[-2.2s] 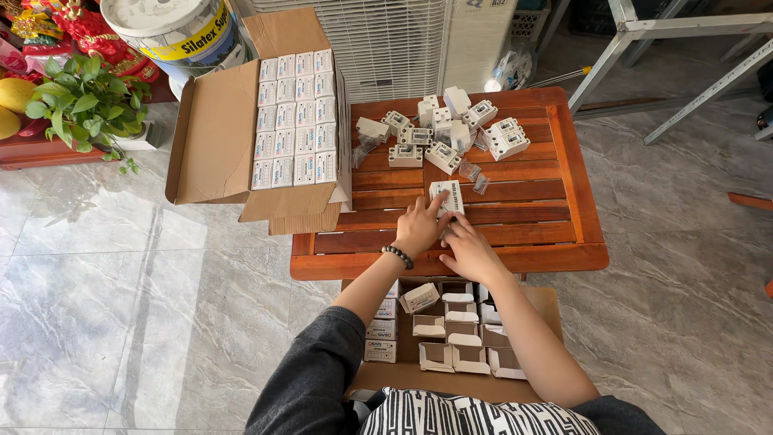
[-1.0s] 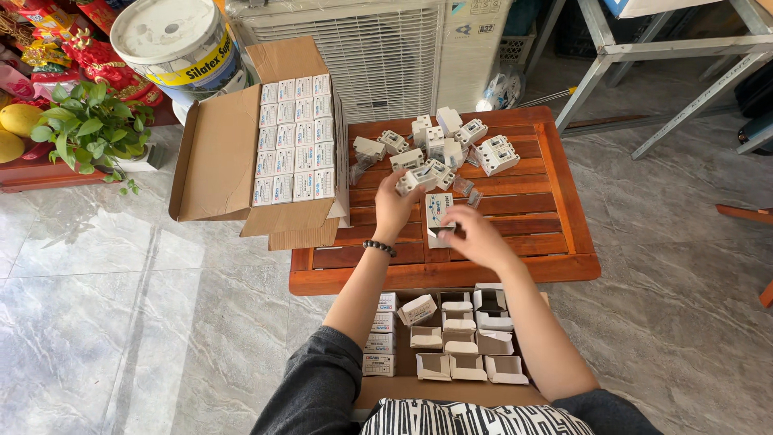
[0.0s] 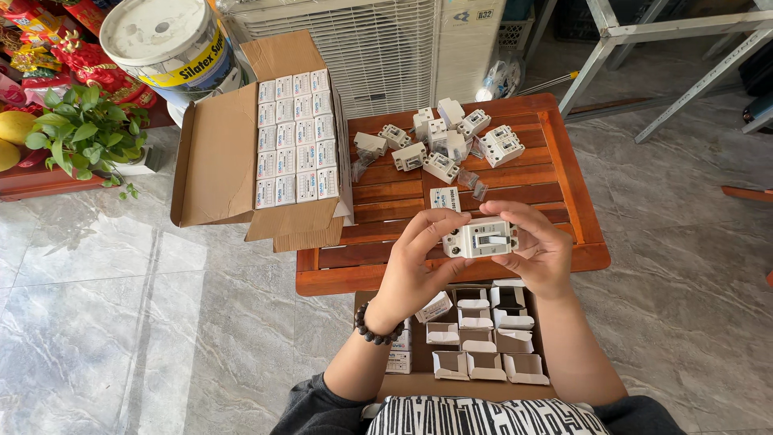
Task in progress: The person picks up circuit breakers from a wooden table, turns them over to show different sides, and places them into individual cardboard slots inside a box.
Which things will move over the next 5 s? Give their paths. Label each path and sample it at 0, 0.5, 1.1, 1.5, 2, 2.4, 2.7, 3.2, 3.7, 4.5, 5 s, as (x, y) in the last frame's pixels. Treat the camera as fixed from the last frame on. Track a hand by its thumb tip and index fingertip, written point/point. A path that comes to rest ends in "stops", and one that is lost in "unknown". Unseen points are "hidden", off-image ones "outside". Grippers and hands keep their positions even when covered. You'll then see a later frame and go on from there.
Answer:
white circuit breaker: (479, 239) (481, 238) (480, 238) (476, 237) (470, 240) (477, 238) (481, 241) (482, 237) (468, 235) (464, 238) (481, 235)
left hand: (470, 255)/(467, 214) (462, 254)/(447, 219) (461, 247)/(448, 207) (454, 247)/(439, 208) (456, 261)/(432, 226) (443, 251)/(436, 223) (444, 252)/(438, 221) (449, 263)/(434, 219) (433, 257)/(429, 223) (422, 242)/(425, 227) (444, 254)/(436, 220)
right hand: (488, 260)/(501, 214) (491, 261)/(522, 203) (484, 262)/(507, 226) (490, 261)/(511, 217) (491, 256)/(502, 211) (497, 257)/(518, 214) (502, 268)/(528, 224) (509, 261)/(520, 222) (485, 255)/(502, 214) (483, 261)/(501, 219) (497, 254)/(515, 213)

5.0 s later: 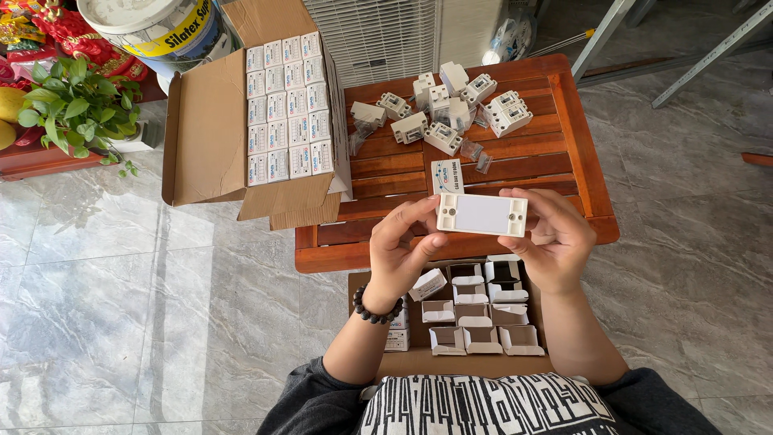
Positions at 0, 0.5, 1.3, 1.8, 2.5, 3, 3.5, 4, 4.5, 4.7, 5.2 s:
white circuit breaker: (482, 215) (482, 215) (467, 217) (466, 217) (473, 216) (463, 222) (467, 227) (468, 221) (461, 221) (462, 205) (445, 198)
left hand: (443, 235)/(434, 199) (452, 239)/(448, 208) (439, 231)/(426, 201) (431, 218)/(427, 196) (433, 207)/(444, 194) (467, 221)/(458, 187) (439, 215)/(468, 203) (430, 208)/(467, 202) (452, 223)/(451, 202) (458, 229)/(443, 184) (442, 220)/(426, 186)
right hand: (499, 234)/(520, 191) (507, 228)/(515, 188) (504, 222)/(499, 185) (500, 231)/(500, 183) (479, 235)/(497, 191) (459, 239)/(471, 202) (462, 241)/(473, 206) (473, 236)/(486, 197) (461, 238)/(477, 198) (472, 224)/(482, 179) (444, 191)/(467, 171)

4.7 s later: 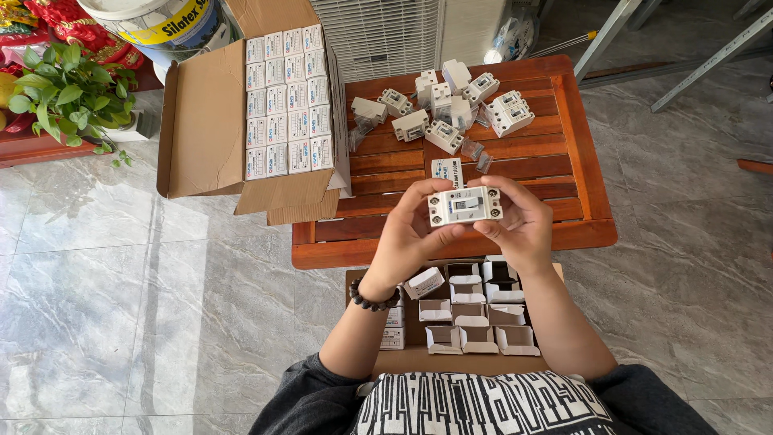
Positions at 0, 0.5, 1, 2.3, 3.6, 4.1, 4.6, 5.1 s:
white circuit breaker: (465, 205) (449, 198) (461, 205) (447, 185) (443, 198) hidden hidden hidden
small white product box: (447, 173) (446, 169) (441, 172) (445, 213) (442, 205) stops
left hand: (460, 230)/(446, 183) (445, 220)/(430, 185) (455, 227)/(443, 190) (448, 186)/(437, 172) (432, 204)/(438, 181) (440, 207)/(442, 184) stops
right hand: (475, 224)/(486, 179) (446, 190)/(469, 171) (439, 186)/(456, 178) (459, 195)/(455, 190) (443, 210)/(448, 188) (442, 206)/(449, 187) (473, 166)/(481, 153) (466, 163)/(480, 145)

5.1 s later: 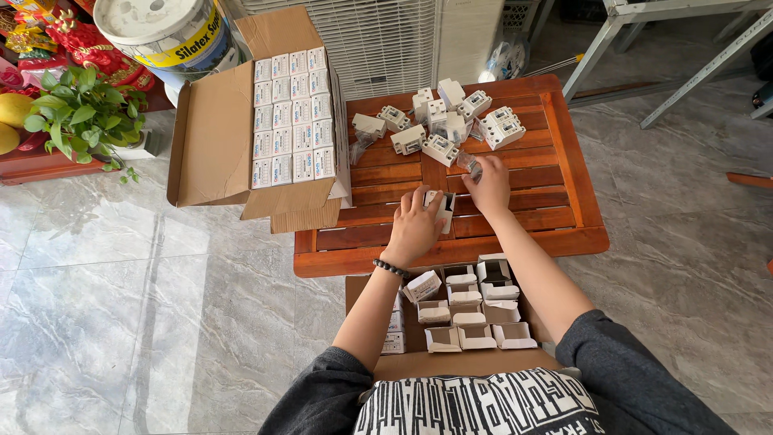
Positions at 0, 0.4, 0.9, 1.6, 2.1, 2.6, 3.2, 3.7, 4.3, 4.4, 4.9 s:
small clear bag of screws: (475, 170) (475, 176) (445, 195) (437, 212) (431, 221) (453, 189) (451, 197) (455, 205) (453, 207) (459, 204) (450, 211)
left hand: (443, 223)/(439, 195) (446, 221)/(443, 198) (442, 203)/(439, 198) (439, 218)/(436, 213) (434, 208)/(431, 203) (447, 228)/(445, 199) (445, 222)/(444, 212) (445, 220)/(438, 214) (442, 215)/(434, 203) (446, 226)/(440, 202) (441, 218)/(441, 209)
right hand: (464, 177)/(476, 161) (470, 184)/(467, 172) (448, 200)/(455, 199) (451, 212)/(450, 195) (431, 233)/(427, 221) (457, 201)/(449, 202) (456, 207)/(452, 202) (451, 216)/(450, 210) (450, 214)/(456, 214) (460, 208)/(466, 208) (453, 208)/(447, 200)

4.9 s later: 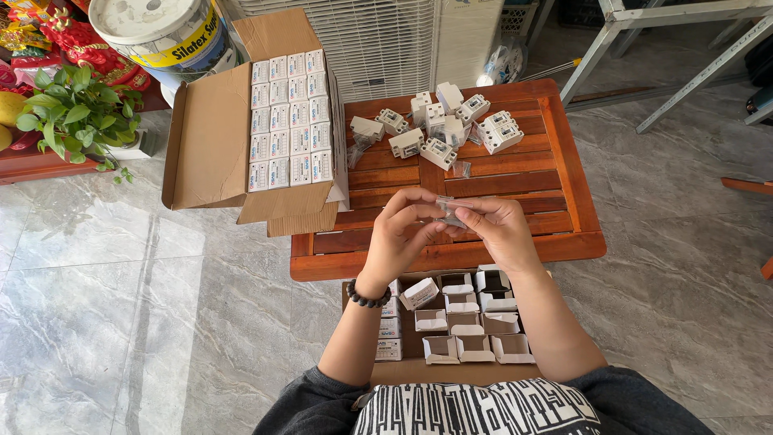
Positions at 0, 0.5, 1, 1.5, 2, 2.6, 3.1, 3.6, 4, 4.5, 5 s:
small white product box: (439, 209) (439, 209) (439, 209) (443, 209) (457, 211) (456, 210) (439, 206) stops
left hand: (443, 220)/(442, 211) (439, 217)/(427, 205) (435, 209)/(436, 203) (437, 196)/(439, 192) (447, 211)/(450, 213) (443, 209)/(454, 194) (417, 208)/(413, 184) (427, 230)/(426, 189) (431, 203)/(431, 189) (430, 192)/(433, 189) (432, 188)/(432, 189)
right hand: (454, 210)/(448, 202) (452, 216)/(442, 207) (447, 207)/(438, 202) (450, 208)/(449, 197) (454, 229)/(460, 206) (455, 225)/(461, 205) (450, 215)/(451, 198) (462, 220)/(446, 192) (449, 215)/(448, 192) (455, 197)/(448, 192) (451, 194)/(453, 189)

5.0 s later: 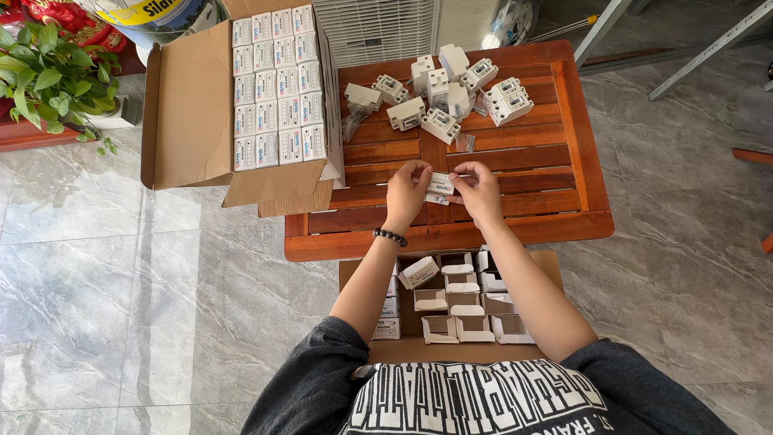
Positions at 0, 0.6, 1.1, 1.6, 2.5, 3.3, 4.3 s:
small white product box: (440, 188) (419, 206) (389, 232) (405, 263) stops
small white product box: (418, 272) (418, 272) (412, 277) (461, 225) (450, 229) (441, 178) (440, 181)
left hand: (430, 169)/(431, 169) (416, 220)/(418, 193) (383, 249)/(368, 226) (401, 278)/(391, 245) (409, 281)/(420, 266) (431, 201)/(435, 197) (413, 209)/(424, 164)
right hand: (451, 175)/(454, 169) (425, 214)/(433, 184) (424, 282)/(419, 275) (481, 222)/(482, 217) (466, 226)/(469, 220) (444, 219)/(446, 209) (451, 122)/(454, 92)

